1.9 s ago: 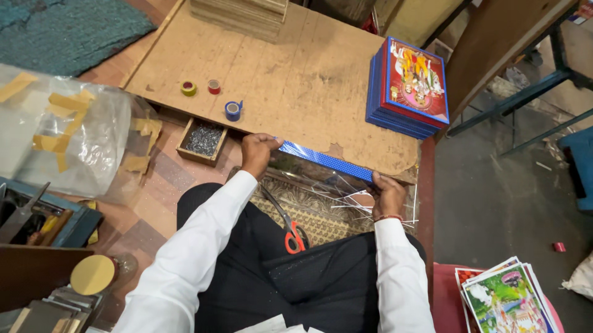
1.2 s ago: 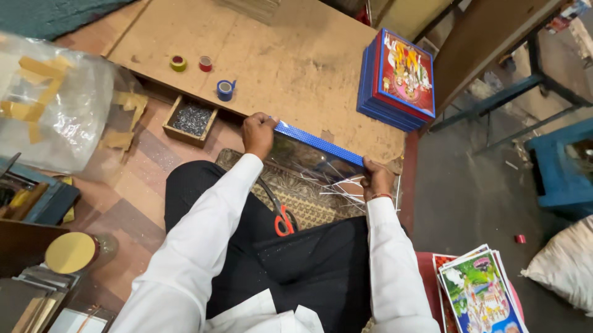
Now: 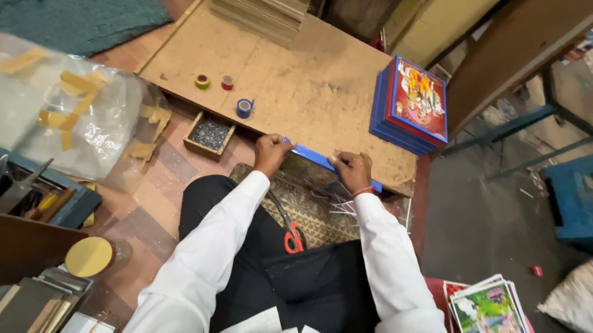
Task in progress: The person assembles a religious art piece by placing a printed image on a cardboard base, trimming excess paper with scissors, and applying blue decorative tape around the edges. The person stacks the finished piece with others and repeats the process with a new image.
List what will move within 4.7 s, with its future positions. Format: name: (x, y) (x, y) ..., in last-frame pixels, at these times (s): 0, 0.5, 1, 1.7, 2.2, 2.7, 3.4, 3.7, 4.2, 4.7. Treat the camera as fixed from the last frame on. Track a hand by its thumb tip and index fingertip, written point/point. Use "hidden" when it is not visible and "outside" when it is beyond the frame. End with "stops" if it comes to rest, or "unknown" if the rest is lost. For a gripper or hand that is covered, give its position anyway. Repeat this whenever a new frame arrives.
blue-bordered religious picture board: (320, 171) (333, 177) (329, 174) (319, 177) (322, 174) (324, 175) (328, 167) (329, 196) (325, 212) (332, 199)
left hand: (294, 141)/(287, 149) (292, 141)/(286, 148) (292, 139)/(288, 141) (287, 134)/(284, 136) (321, 163)/(323, 159) (300, 146)/(284, 130) (306, 111)/(303, 114) (314, 111)/(305, 121) (303, 121)/(304, 133) (289, 122)/(289, 136)
right hand: (332, 158)/(338, 161) (306, 174)/(308, 153) (350, 185)/(353, 168) (350, 181)/(352, 172) (356, 180)/(360, 173) (361, 176)/(373, 174) (396, 166)/(392, 167) (418, 183)/(403, 176) (420, 202)/(401, 191) (384, 221)/(405, 212)

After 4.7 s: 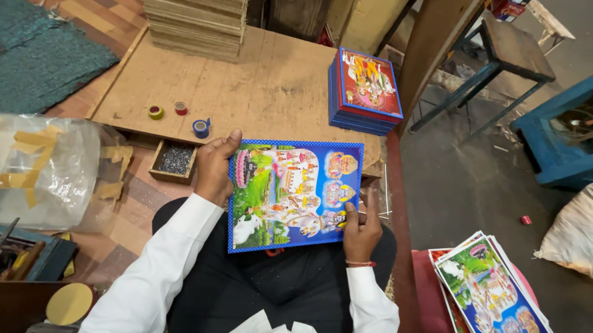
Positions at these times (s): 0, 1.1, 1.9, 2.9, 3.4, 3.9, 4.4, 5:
blue-bordered religious picture board: (295, 195) (310, 180) (322, 178) (331, 179) (329, 175) (361, 135) (378, 72) (372, 81)
left hand: (235, 133)/(239, 146) (243, 187)/(254, 193) (260, 200)/(254, 172) (284, 187)/(285, 187) (277, 179)/(282, 177) (317, 155)/(317, 140) (349, 90)/(342, 77) (349, 109)/(347, 93)
right hand: (350, 205)/(369, 192) (360, 203)/(351, 198) (375, 209)/(365, 201) (350, 207)/(349, 195) (349, 213)/(350, 200) (387, 184)/(389, 172) (404, 108)/(404, 100) (386, 122)/(399, 107)

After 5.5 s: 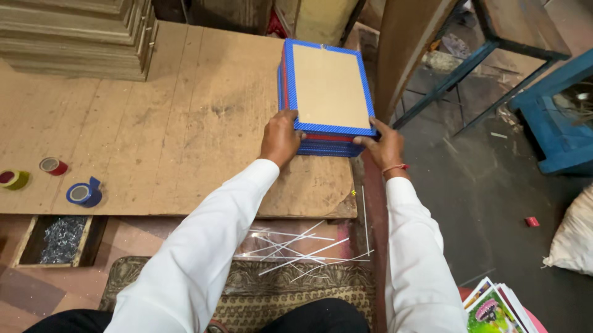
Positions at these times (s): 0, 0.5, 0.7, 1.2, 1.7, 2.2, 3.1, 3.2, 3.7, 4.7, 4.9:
plain cardboard base: hidden hidden hidden hidden hidden (182, 117) (207, 215) (208, 215) (221, 213) stops
printed religious image: (494, 314) (494, 314) (494, 314) (494, 314) (494, 314) (494, 314) (494, 314) (494, 314) outside (386, 315) (407, 269)
left hand: (302, 134)/(295, 110) (232, 276)/(232, 254) (186, 236)/(178, 211) outside outside (142, 200)/(136, 179) (180, 267)/(154, 240) (187, 273)/(163, 249) (186, 271)/(175, 260) (405, 329)/(406, 324) (426, 312)/(423, 306)
right hand: (356, 142)/(374, 117) (281, 302)/(280, 266) (229, 301)/(225, 269) (215, 275)/(215, 254) (216, 268)/(212, 249) (287, 201)/(278, 189) (296, 310)/(299, 304) outside outside outside outside

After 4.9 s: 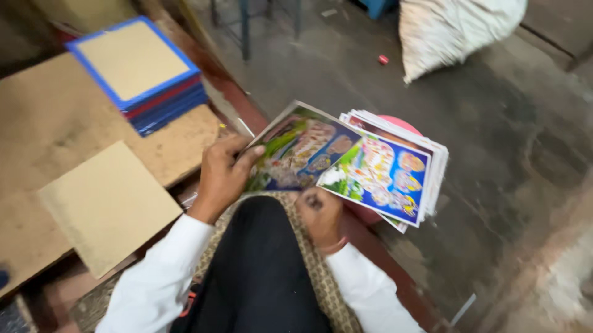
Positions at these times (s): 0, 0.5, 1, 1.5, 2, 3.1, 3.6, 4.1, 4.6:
printed religious image: (298, 150) (238, 137) (60, 184) (100, 233) (90, 242) (90, 248) (95, 242) (91, 248) (92, 247)
orange-handled scissors: (188, 302) (188, 302) (188, 302) (160, 308) outside (177, 301) (174, 302) (175, 300) (177, 298)
left hand: (256, 153)/(254, 151) (194, 139)/(188, 137) (74, 229)/(69, 226) (144, 255)/(146, 252) (137, 256)/(133, 255) (161, 241)/(163, 245) (180, 238)/(182, 232) (178, 242)/(181, 236) (179, 243)/(181, 236)
right hand: (291, 196)/(301, 198) (262, 158)/(271, 155) (191, 270)/(189, 265) (187, 297)/(180, 279) (198, 308)/(193, 322) (204, 280)/(201, 285) (203, 283)/(200, 287) (200, 284)/(201, 286) (199, 287)/(201, 283)

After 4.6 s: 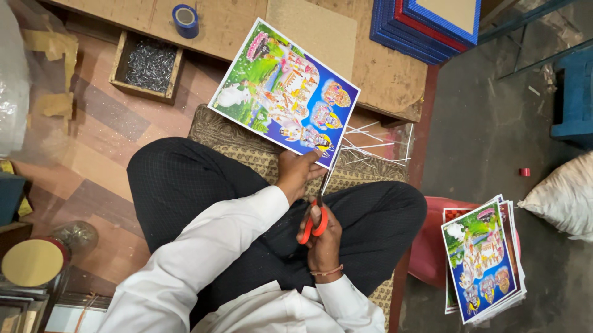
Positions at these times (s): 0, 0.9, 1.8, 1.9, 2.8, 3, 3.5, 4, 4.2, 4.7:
printed religious image: (285, 93) (286, 91) (292, 99) (293, 99) (290, 101) stops
orange-handled scissors: (318, 208) (317, 206) (322, 200) (322, 200) (325, 190) (325, 189) (328, 183) (327, 182) (331, 176) (333, 172)
right hand: (317, 207)/(308, 201) (313, 207)/(308, 201) (322, 194)/(312, 194) (321, 194)/(313, 194) (331, 181)/(319, 181) (330, 181)/(318, 182) (338, 169)/(325, 178) (336, 169)/(325, 176) (342, 161)/(329, 166) (342, 156)/(331, 164)

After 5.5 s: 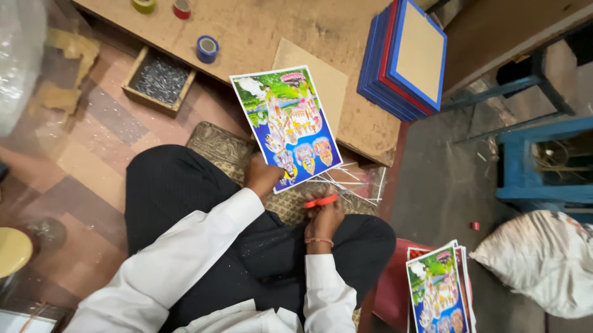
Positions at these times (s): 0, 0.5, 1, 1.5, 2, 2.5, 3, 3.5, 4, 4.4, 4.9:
printed religious image: (287, 127) (281, 111) (278, 105) (278, 107) (280, 110) (280, 111) (280, 111) (283, 118) (284, 120) (286, 124) (285, 125)
orange-handled scissors: (322, 197) (317, 213) (310, 218) (298, 224) (297, 221) (295, 219) (294, 221) (298, 214) (299, 215) (303, 207) (304, 207)
left hand: (282, 173)/(280, 163) (242, 138)/(234, 117) (296, 163)/(294, 165) (295, 161)/(295, 158) (296, 164)/(295, 160) (296, 165)/(296, 161) (296, 166)/(296, 162) (296, 171)/(296, 169) (297, 172)/(298, 170) (300, 176)/(300, 175) (300, 177)/(299, 174)
right hand: (333, 188)/(327, 190) (318, 210)/(312, 204) (315, 217)/(300, 211) (303, 219)/(287, 218) (297, 216)/(285, 215) (294, 217)/(285, 215) (290, 219)/(284, 215) (302, 206)/(289, 205) (299, 207)/(291, 210) (309, 197)/(296, 196) (307, 196)/(296, 198)

